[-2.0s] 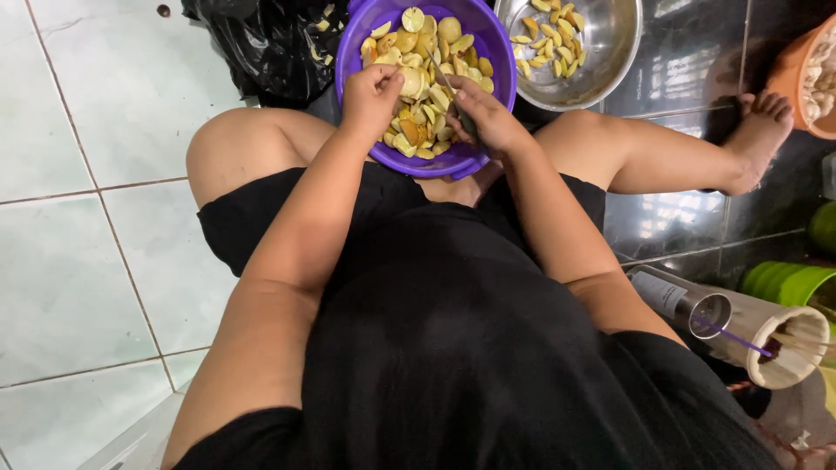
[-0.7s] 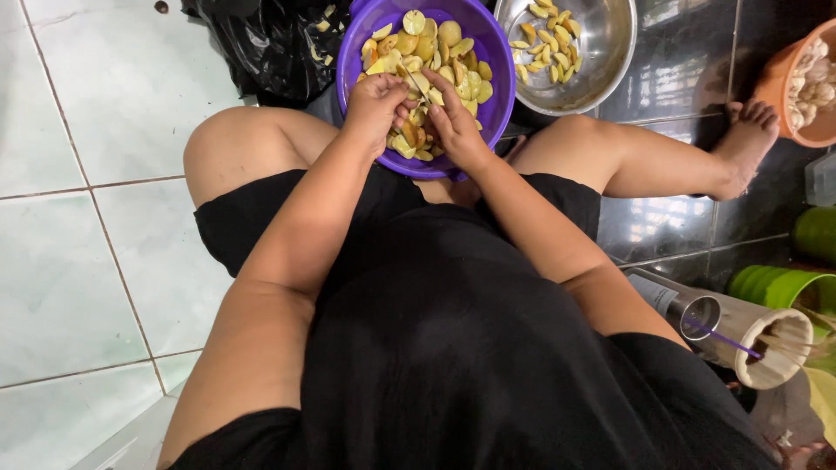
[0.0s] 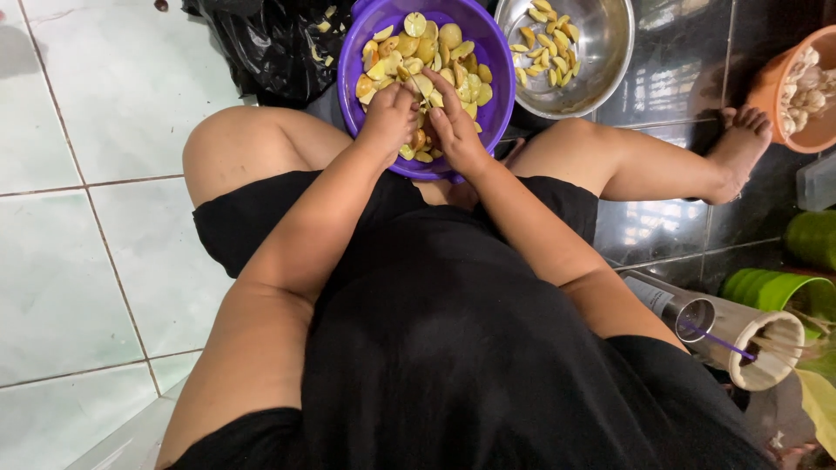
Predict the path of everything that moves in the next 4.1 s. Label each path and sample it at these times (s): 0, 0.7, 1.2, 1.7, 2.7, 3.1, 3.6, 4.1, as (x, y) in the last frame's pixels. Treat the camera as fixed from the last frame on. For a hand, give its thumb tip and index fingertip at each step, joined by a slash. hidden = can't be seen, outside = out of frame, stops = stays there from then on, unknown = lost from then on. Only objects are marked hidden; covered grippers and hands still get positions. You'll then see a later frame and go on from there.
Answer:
kitchen knife with teal handle: (426, 104) (426, 99) (432, 93) (461, 96) (471, 84) (473, 92) (437, 101) (432, 105)
pale yellow potato slice: (421, 86) (430, 90) (441, 89) hidden hidden hidden hidden hidden
yellow potato piece with skin: hidden hidden hidden hidden hidden (430, 133) (418, 87) (416, 87)
left hand: (411, 85)/(413, 101) (416, 89)/(416, 108) (423, 88)/(414, 106) (417, 86)/(400, 106) (435, 158)/(422, 145) (430, 139)/(429, 130) (415, 87)/(412, 89) (414, 84)/(417, 92)
right hand: (431, 107)/(425, 70) (432, 103)/(428, 77) (439, 97)/(434, 83) (464, 92)/(467, 69) (470, 81)/(454, 68) (472, 80)/(455, 68) (446, 104)/(430, 72) (438, 107)/(426, 68)

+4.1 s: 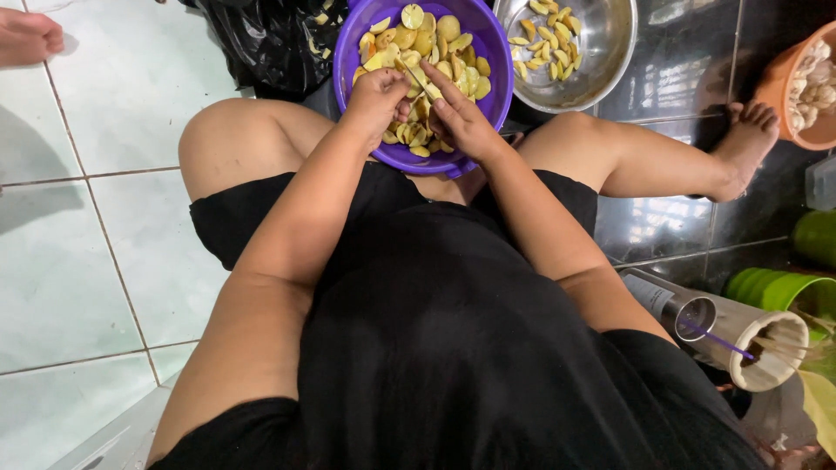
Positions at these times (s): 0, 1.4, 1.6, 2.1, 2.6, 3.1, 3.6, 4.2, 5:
left hand: (411, 78)/(414, 86) (409, 77)/(403, 70) (411, 79)/(401, 70) (403, 82)/(397, 71) (416, 93)/(407, 80) (411, 86)/(404, 79) (411, 84)/(401, 79) (395, 73)/(393, 65) (403, 72)/(401, 71)
right hand: (434, 102)/(423, 62) (437, 95)/(426, 55) (433, 98)/(421, 56) (436, 94)/(424, 86) (440, 90)/(424, 76) (438, 90)/(423, 64) (437, 91)/(422, 64) (431, 100)/(412, 82) (426, 105)/(415, 63)

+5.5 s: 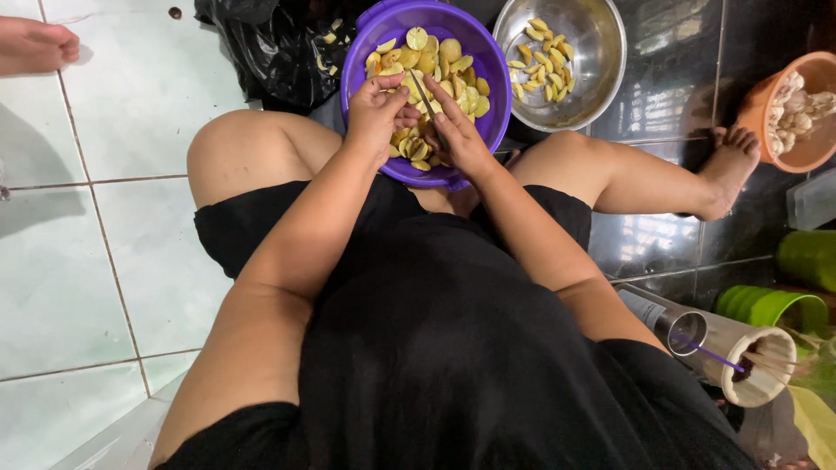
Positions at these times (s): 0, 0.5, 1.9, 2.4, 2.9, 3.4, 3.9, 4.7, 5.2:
kitchen knife with teal handle: (430, 111) (428, 112) (422, 118) (417, 117) (413, 117) (412, 117) (409, 116) (413, 107) (414, 106)
yellow potato piece with skin: (413, 89) (413, 91) (417, 101) (436, 127) (406, 113) (405, 111) (403, 114) (410, 102) (411, 108)
left hand: (409, 90)/(404, 79) (410, 92)/(401, 86) (408, 103)/(407, 92) (433, 122)/(433, 114) (398, 101)/(393, 102) (396, 100)/(390, 104) (397, 104)/(390, 111) (411, 117)/(400, 84) (416, 117)/(405, 87)
right hand: (434, 113)/(423, 76) (432, 116)/(419, 80) (424, 121)/(417, 86) (429, 110)/(422, 86) (427, 122)/(409, 93) (424, 127)/(403, 103) (420, 125)/(402, 107) (420, 122)/(405, 85) (421, 120)/(408, 97)

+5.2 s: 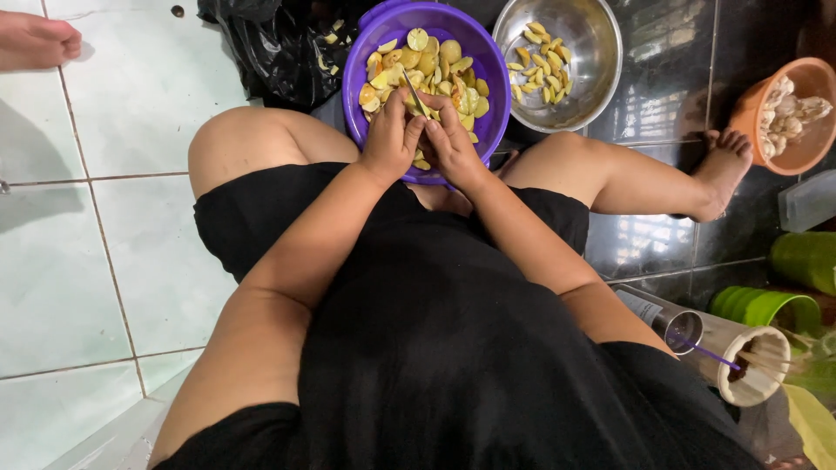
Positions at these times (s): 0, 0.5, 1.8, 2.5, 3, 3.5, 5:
kitchen knife with teal handle: (421, 107) (423, 103) (402, 124) (424, 91) (429, 111) (430, 109) (414, 110)
yellow potato piece with skin: (417, 110) (416, 103) (406, 139) (425, 102) (424, 101) (426, 108) (410, 111)
left hand: (423, 118)/(411, 90) (414, 114)/(412, 101) (322, 76)/(404, 129) (387, 63)/(404, 62) (436, 113)/(416, 110) (430, 126)/(415, 114) (422, 113)/(403, 127)
right hand: (427, 121)/(415, 99) (435, 115)/(415, 97) (410, 148)/(398, 114) (421, 116)/(424, 95) (428, 119)/(433, 78) (435, 122)/(431, 80) (423, 128)/(422, 105)

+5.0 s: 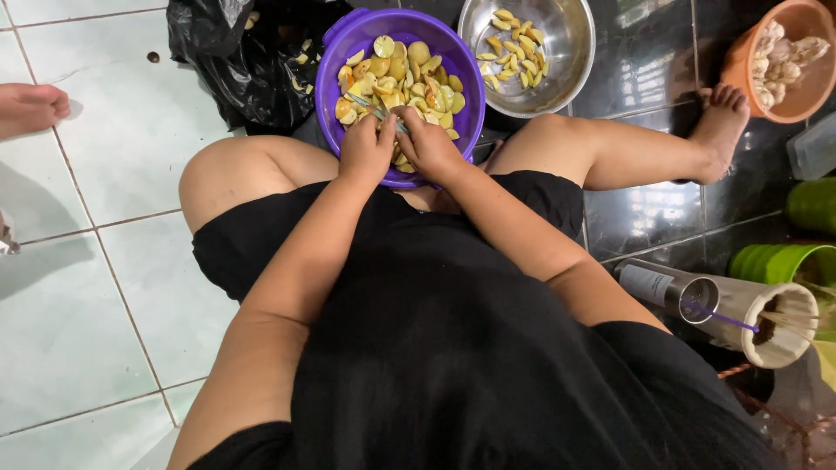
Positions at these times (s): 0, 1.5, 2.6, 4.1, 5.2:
kitchen knife with teal handle: (385, 117) (395, 125) (425, 102) (438, 88) (422, 94)
left hand: (394, 119)/(378, 135) (391, 119)/(376, 138) (339, 92)/(343, 99) (386, 100)/(401, 107) (402, 130)/(394, 115)
right hand: (397, 134)/(392, 111) (396, 132)/(386, 110) (413, 116)/(420, 86) (415, 106)/(425, 80) (398, 125)/(410, 87)

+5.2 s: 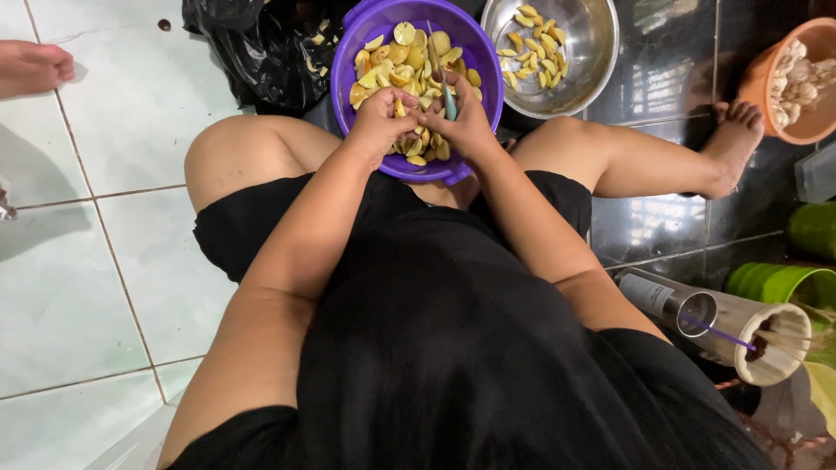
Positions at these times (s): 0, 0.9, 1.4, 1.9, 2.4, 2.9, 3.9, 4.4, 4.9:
kitchen knife with teal handle: (444, 86) (514, 69) (407, 101) (414, 102) (404, 99) (400, 97) (419, 89) (434, 76) (477, 63)
yellow potato piece with skin: (400, 107) (487, 97) (539, 91) stops
left hand: (420, 121)/(413, 105) (402, 93)/(402, 91) (392, 86)/(386, 89) (392, 86)/(388, 88) (389, 84)/(386, 92) (388, 86)/(386, 91) (387, 84)/(385, 90) (304, 45)/(305, 41) (391, 89)/(399, 86)
right hand: (417, 116)/(432, 78) (517, 56)/(521, 27) (415, 115)/(409, 76) (414, 114)/(409, 77) (411, 113)/(407, 78) (405, 112)/(404, 80) (427, 89)/(404, 82) (441, 87)/(431, 68) (478, 70)/(470, 54)

